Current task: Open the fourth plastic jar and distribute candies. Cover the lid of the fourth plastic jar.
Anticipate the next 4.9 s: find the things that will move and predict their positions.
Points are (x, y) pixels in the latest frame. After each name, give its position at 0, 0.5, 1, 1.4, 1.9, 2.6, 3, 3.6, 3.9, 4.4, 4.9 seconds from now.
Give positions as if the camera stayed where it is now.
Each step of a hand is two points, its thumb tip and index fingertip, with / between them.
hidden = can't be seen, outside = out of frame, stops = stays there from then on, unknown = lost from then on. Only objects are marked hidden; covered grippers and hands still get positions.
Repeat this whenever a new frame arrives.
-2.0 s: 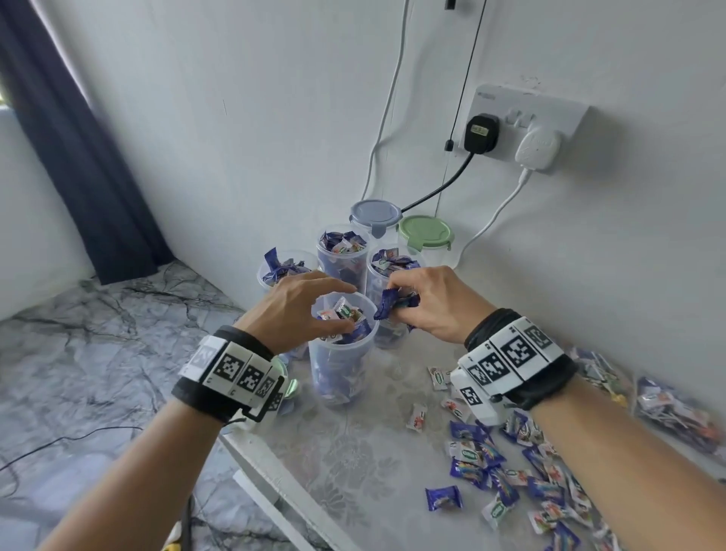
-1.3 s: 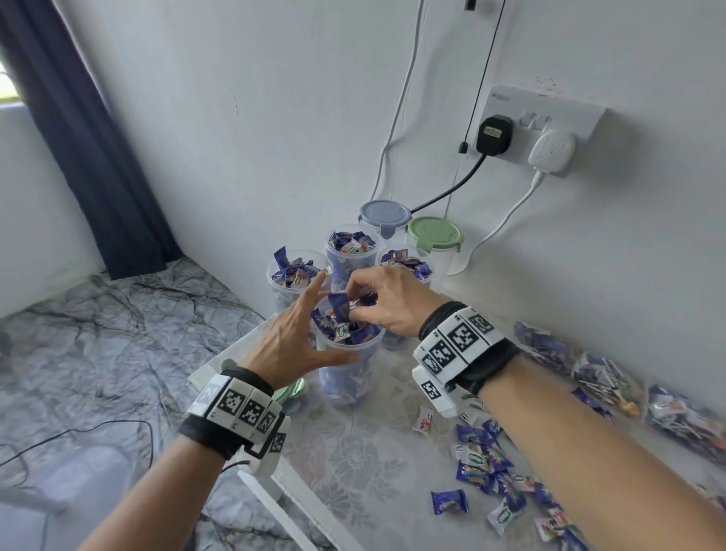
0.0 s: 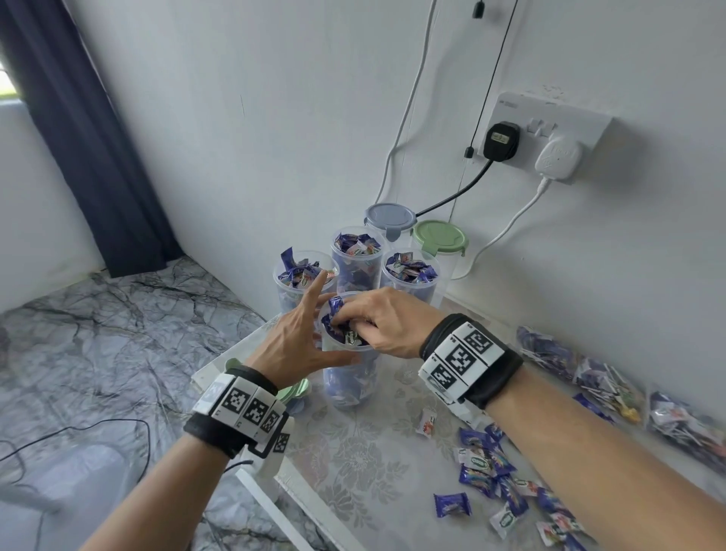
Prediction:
clear plastic jar full of candies: (349, 357) (349, 357) (349, 357) (356, 350) (417, 353) (499, 304) (496, 310) (498, 308) (498, 295) (513, 288) (476, 280)
clear plastic jar: (440, 268) (440, 268) (440, 268) (440, 268) (440, 268) (440, 268) (444, 271) (450, 259) (462, 247) (481, 196) (426, 149)
green clip-on lid: (439, 236) (439, 236) (439, 236) (439, 236) (439, 236) (439, 236) (445, 238) (453, 224) (464, 207) (475, 146) (413, 87)
left hand: (360, 358)/(327, 267) (361, 357)/(328, 267) (357, 359)/(329, 269) (354, 355)/(332, 278) (383, 315)/(401, 281) (462, 250)/(441, 215) (448, 258)/(436, 224) (456, 245)/(451, 203) (463, 229)/(459, 189) (480, 171)/(468, 121) (419, 111)/(401, 56)
right hand: (356, 320)/(330, 324) (371, 322)/(344, 312) (392, 285)/(369, 277) (354, 368)/(373, 287) (413, 360)/(433, 294) (489, 306)/(526, 255) (487, 311)/(521, 265) (486, 301)/(525, 259) (484, 290)/(525, 250) (503, 284)/(544, 244) (467, 275)/(501, 244)

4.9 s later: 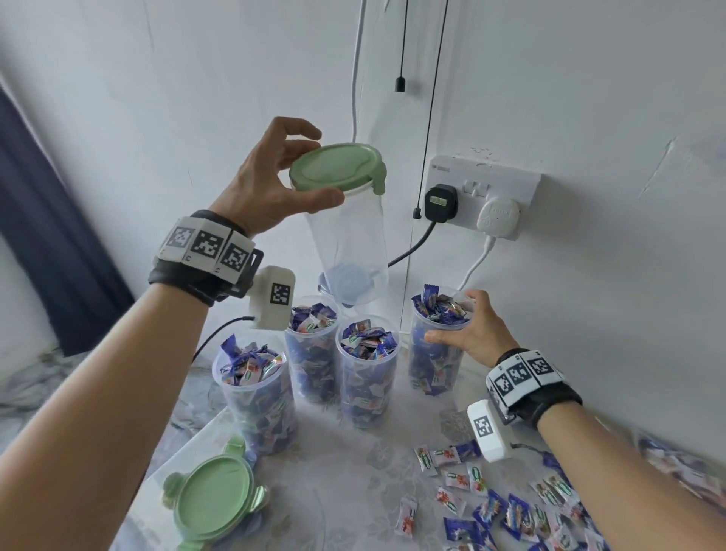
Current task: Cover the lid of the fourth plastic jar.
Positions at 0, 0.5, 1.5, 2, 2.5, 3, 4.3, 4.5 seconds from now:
clear plastic jar full of candies: (438, 344) (405, 329) (400, 323) stops
clear plastic jar: (348, 239) (303, 243) (295, 256) (303, 377) (316, 467) (323, 463) stops
green clip-on lid: (337, 167) (295, 177) (289, 185) (312, 293) (321, 409) stops
left hand: (341, 196)/(317, 140) (302, 204)/(277, 149) (297, 213)/(267, 156) (317, 331)/(295, 257) (334, 466)/(310, 394) (280, 398)/(294, 407) (303, 420)/(297, 415) (289, 408)/(292, 409)
right hand: (428, 340)/(459, 300) (393, 329)/(423, 285) (425, 333)/(437, 293) (381, 304)/(366, 292) (364, 403)/(360, 404) (369, 401)/(371, 421) (361, 397)/(368, 376) (362, 392)/(362, 405)

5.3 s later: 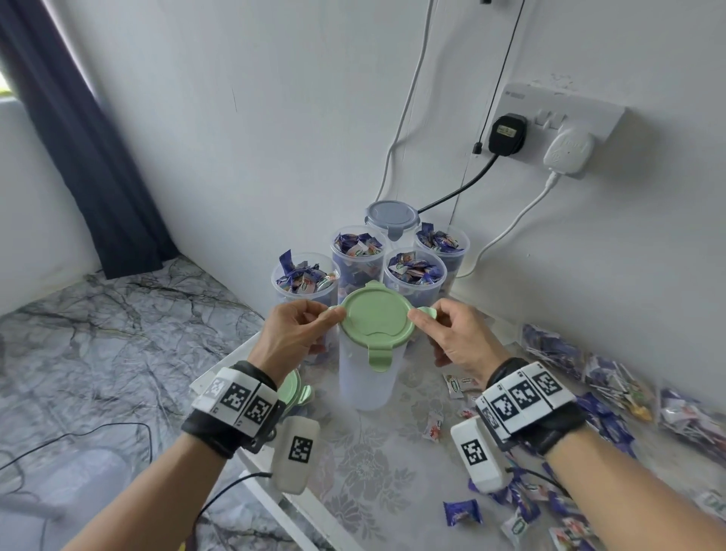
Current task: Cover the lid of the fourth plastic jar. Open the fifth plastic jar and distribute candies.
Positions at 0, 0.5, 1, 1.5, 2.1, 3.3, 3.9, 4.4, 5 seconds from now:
green clip-on lid: (377, 315) (337, 323) (273, 378) stops
pile of wrapped candies: (590, 466) (590, 466) (590, 466) (590, 466) (590, 466) (635, 529) (627, 532) (603, 524) (579, 514)
left hand: (339, 306)/(334, 317) (262, 324)/(275, 322) (221, 376)/(229, 373) (227, 377)/(233, 375) (355, 441)/(361, 441) (601, 459)/(606, 414) (615, 491)/(627, 445) (601, 521)/(608, 463) (568, 550)/(613, 472)
right hand: (410, 308)/(426, 327) (401, 327)/(387, 326) (305, 388)/(296, 385) (304, 389)/(296, 382) (418, 442)/(411, 433) (664, 478)/(682, 456) (657, 515)/(660, 485) outside/(660, 513) outside/(624, 494)

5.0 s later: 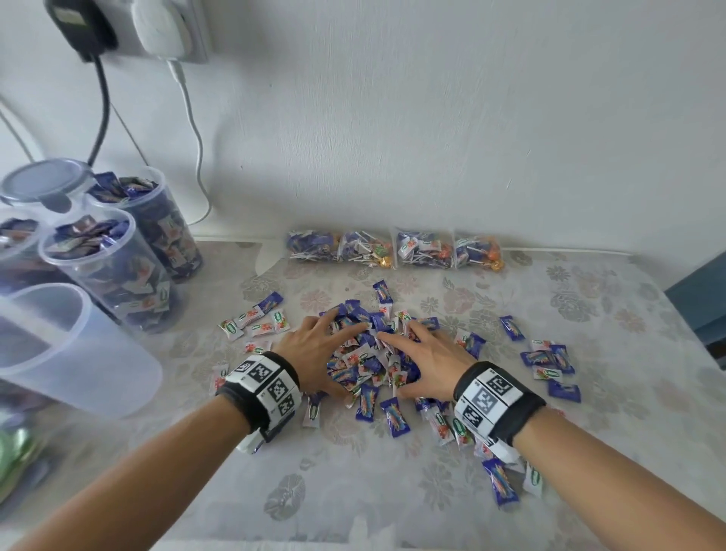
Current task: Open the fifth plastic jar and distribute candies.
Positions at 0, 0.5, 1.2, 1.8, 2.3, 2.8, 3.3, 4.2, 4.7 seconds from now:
pile of wrapped candies: (374, 361) (376, 354) (378, 360) (347, 364) stops
handful of wrapped candies: hidden hidden (340, 333) (305, 298) (150, 272) (75, 303) (89, 321) (120, 391) (120, 391)
handful of wrapped candies: hidden hidden (410, 338) (381, 319) (292, 301) (231, 303) (219, 307) outside hidden
left hand: (352, 400)/(367, 321) (356, 366)/(371, 326) (345, 338)/(356, 329) (305, 310)/(316, 296) (129, 294)/(139, 269) (44, 325)/(56, 300) (58, 337)/(71, 314) (70, 364)/outside (71, 362)/outside
right hand: (397, 393)/(379, 332) (394, 377)/(389, 335) (410, 346)/(404, 339) (376, 328)/(373, 322) (279, 311)/(278, 310) (221, 319)/(218, 306) (207, 323)/(202, 312) outside (3, 340)/outside

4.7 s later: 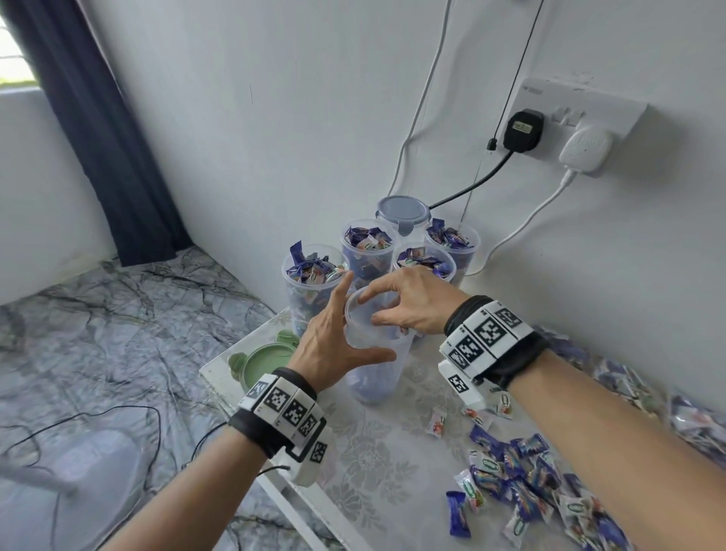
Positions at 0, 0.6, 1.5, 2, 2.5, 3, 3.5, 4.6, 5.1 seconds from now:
pile of wrapped candies: (528, 483) (528, 483) (530, 499) (554, 515) (576, 521) (576, 521) (567, 506) (573, 506) (579, 523)
handful of wrapped candies: hidden hidden hidden hidden hidden hidden hidden (545, 480) (539, 462)
handful of wrapped candies: hidden hidden hidden hidden hidden hidden hidden (619, 525) (656, 527)
left hand: (394, 353)/(352, 269) (395, 356)/(386, 288) (449, 486)/(449, 420) (493, 501)/(501, 456) (534, 484)/(532, 433) (549, 509)/(534, 426) (548, 509)/(534, 427) (561, 519)/(593, 486) (568, 489)/(576, 476)
right hand: (376, 317)/(357, 303) (427, 294)/(418, 294) (464, 403)/(448, 383) (540, 461)/(522, 438) outside outside (654, 546)/(679, 518) (629, 547)/(609, 503) (665, 536)/(642, 522)

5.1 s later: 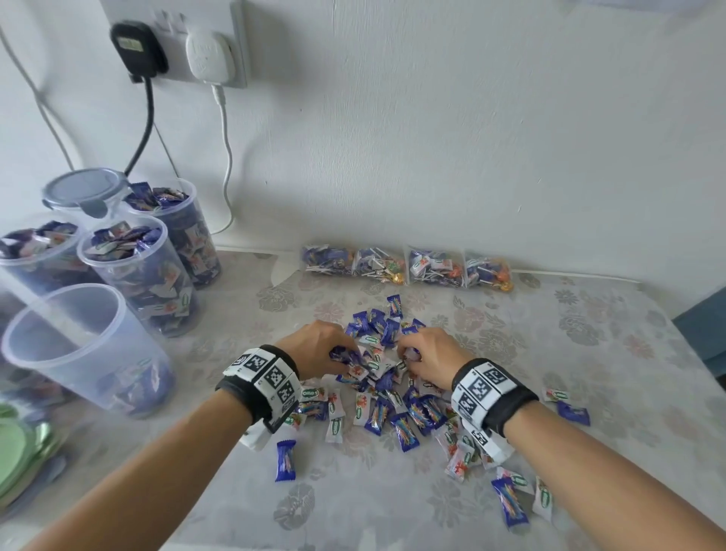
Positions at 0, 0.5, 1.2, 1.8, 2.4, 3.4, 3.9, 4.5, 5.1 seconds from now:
pile of wrapped candies: (383, 381) (377, 386) (377, 386) (377, 386) (377, 386) (377, 386) (377, 386) (400, 386) (387, 375)
handful of wrapped candies: (344, 357) (314, 314) (85, 278) (136, 390) stops
handful of wrapped candies: (410, 353) (391, 321) (246, 283) (196, 289) (43, 290) hidden hidden hidden hidden
left hand: (350, 367)/(356, 352) (324, 324)/(331, 313) (90, 291)/(95, 271) (80, 313)/(88, 288) (105, 366)/(8, 292) (114, 365)/(42, 291) (259, 406)/(266, 373) (302, 460)/(317, 420) (326, 416)/(330, 392)
right hand: (414, 355)/(403, 356) (389, 327)/(378, 329) (240, 300)/(232, 299) (191, 307)/(182, 305) (39, 310)/(22, 313) (113, 318)/(106, 308) (356, 366)/(350, 343) (529, 526)/(509, 428) (465, 440)/(456, 386)

